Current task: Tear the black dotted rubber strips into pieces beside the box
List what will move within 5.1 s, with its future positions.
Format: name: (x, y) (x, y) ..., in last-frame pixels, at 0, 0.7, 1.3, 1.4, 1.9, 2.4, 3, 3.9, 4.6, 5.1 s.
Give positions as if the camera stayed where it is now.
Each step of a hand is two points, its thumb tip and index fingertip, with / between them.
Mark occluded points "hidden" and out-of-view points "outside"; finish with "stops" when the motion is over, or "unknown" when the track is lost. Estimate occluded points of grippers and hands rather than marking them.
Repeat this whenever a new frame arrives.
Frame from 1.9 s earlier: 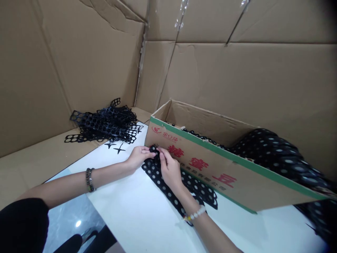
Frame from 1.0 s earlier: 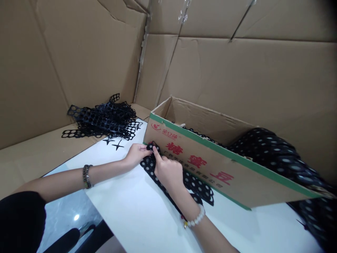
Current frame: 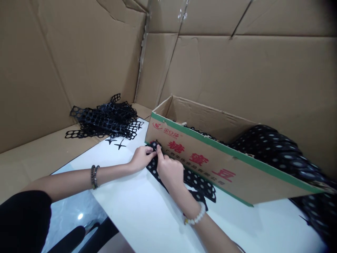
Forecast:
black dotted rubber strip: (188, 176) (188, 176) (183, 166) (182, 166) (182, 166) (182, 169) (186, 174) (186, 175) (181, 168) (179, 171)
left hand: (157, 152)/(155, 158) (158, 151)/(156, 157) (158, 151)/(156, 158) (158, 151)/(156, 158) (158, 152)/(156, 159) (155, 152)/(156, 157) (155, 153)/(156, 157) (155, 152)/(157, 158) (157, 155)/(156, 161) (150, 149)/(144, 156)
right hand: (162, 160)/(159, 146) (161, 152)/(158, 147) (171, 156)/(167, 154) (170, 155)/(167, 154) (170, 155)/(167, 154) (165, 155)/(162, 151) (163, 154)/(160, 149) (163, 156)/(158, 142) (166, 151)/(160, 140) (211, 179)/(206, 175)

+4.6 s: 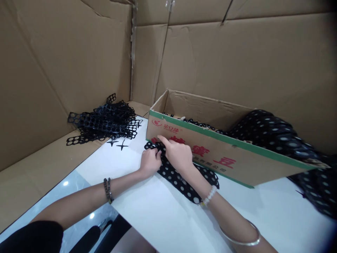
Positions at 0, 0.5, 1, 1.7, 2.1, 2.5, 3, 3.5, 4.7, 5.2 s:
black dotted rubber strip: (184, 162) (182, 166) (183, 165) (191, 166) (192, 166) (191, 166) (187, 165) (204, 175) hidden hidden
black dotted rubber strip: (180, 183) (180, 183) (180, 183) (180, 183) (181, 183) (186, 187) (192, 193) (199, 207) (187, 165) (181, 162)
small red-handled snips: hidden hidden hidden hidden hidden hidden (222, 200) (251, 241) outside outside
left hand: (159, 151)/(160, 158) (152, 147)/(147, 154) (153, 156)/(149, 149) (159, 145)/(157, 142) (163, 143)/(161, 139) (162, 143)/(158, 142) (158, 139)/(155, 137) (195, 228)/(212, 193) (179, 177)/(187, 171) (167, 157)/(165, 147)
right hand: (168, 147)/(161, 136) (213, 169)/(209, 165) (215, 182)/(213, 178) (215, 187)/(210, 178) (208, 195)/(207, 190) unknown

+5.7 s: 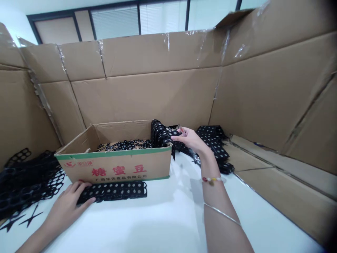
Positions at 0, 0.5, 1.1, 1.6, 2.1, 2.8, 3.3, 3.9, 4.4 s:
black dotted rubber strip: (168, 135) (153, 116) (82, 243) outside outside outside outside outside outside
small red-handled snips: (181, 131) (176, 109) (122, 192) (125, 166) (127, 145) (131, 217) (129, 216) hidden hidden
left hand: (93, 197)/(92, 186) (78, 198)/(74, 187) (86, 241)/(90, 240) outside/(116, 235) (119, 224)/(119, 235) (115, 212)/(119, 232) (116, 213)/(115, 237) (113, 220)/(112, 232) (112, 211)/(110, 225)
right hand: (172, 137)/(178, 135) (157, 118)/(164, 117) (113, 219)/(136, 203) unknown

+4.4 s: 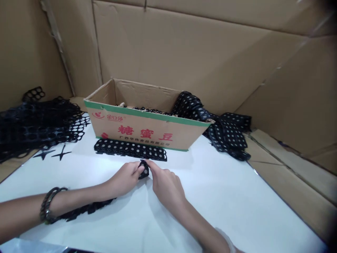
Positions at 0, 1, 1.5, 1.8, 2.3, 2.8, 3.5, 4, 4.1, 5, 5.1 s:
black dotted rubber strip: (100, 204) (102, 200) (98, 203) (99, 203) (104, 198) (102, 199) (92, 206) (107, 208) (107, 207) (105, 201) (105, 204)
small red-handled snips: hidden (158, 160) (143, 157) (183, 135) (149, 166) (151, 172) hidden hidden hidden hidden (195, 137)
left hand: (144, 166)/(142, 176) (151, 165)/(148, 175) (133, 151)/(135, 159) (136, 153)/(136, 163) (146, 164)/(141, 169) (147, 170)/(143, 169) (143, 172)/(135, 180) (147, 167)/(143, 177) (147, 165)/(144, 175) (144, 159)/(141, 169) (144, 161)/(140, 169)
right hand: (157, 173)/(146, 162) (165, 163)/(159, 159) (144, 162)/(146, 159) (177, 126)/(175, 130) (154, 171)/(152, 172) (161, 182)/(153, 169) (155, 188)/(146, 168) (158, 176)/(152, 157) (159, 174)/(153, 156) unknown

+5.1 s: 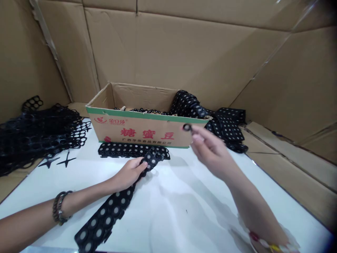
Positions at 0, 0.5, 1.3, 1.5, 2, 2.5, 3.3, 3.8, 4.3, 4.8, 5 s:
black dotted rubber strip: (116, 204) (117, 202) (117, 209) (117, 208) (115, 201) (118, 200) (120, 203) (120, 204) (117, 205) (125, 203) (125, 198)
small red-handled snips: (196, 134) (154, 155) (154, 160) (154, 161) (153, 164) (187, 124) hidden hidden hidden hidden hidden
left hand: (148, 160)/(145, 169) (146, 158)/(146, 168) (145, 163)/(143, 173) (146, 164)/(144, 173) (152, 163)/(152, 173) (151, 164)/(150, 174) (145, 159)/(138, 168) (145, 160)/(140, 170) (145, 164)/(141, 172) (147, 166)/(145, 171) (145, 159)/(140, 168)
right hand: (192, 132)/(182, 123) (160, 160)/(154, 147) (162, 179)/(149, 156) (159, 176)/(149, 155) (157, 166)/(147, 159) (186, 125)/(179, 118) (164, 175)/(149, 156) (164, 175)/(151, 157) (158, 178)/(150, 158) (161, 170)/(154, 158) (160, 162)/(156, 160)

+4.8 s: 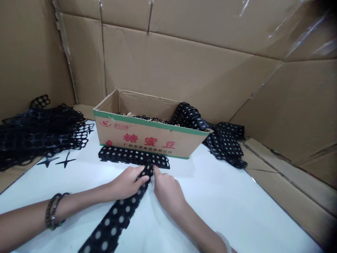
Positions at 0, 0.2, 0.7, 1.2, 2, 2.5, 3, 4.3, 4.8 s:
black dotted rubber strip: (122, 212) (123, 206) (123, 206) (122, 208) (122, 211) (121, 221) (121, 206) (115, 210) (110, 188)
small red-handled snips: hidden hidden (152, 167) (149, 166) hidden hidden (152, 171) hidden (148, 175)
left hand: (148, 174)/(145, 180) (146, 167)/(140, 176) (145, 165)/(141, 175) (144, 167)/(143, 175) (144, 173)/(139, 180) (142, 177)/(140, 183) (149, 177)/(148, 184) (146, 185)/(139, 197) (140, 177)/(130, 188)
right hand: (161, 180)/(154, 167) (160, 171)/(156, 169) (155, 170)/(151, 161) (153, 173)/(148, 163) (156, 182)/(146, 168) (153, 183)/(146, 165) (154, 172)/(147, 164) (155, 188)/(142, 166) (152, 177)/(140, 172)

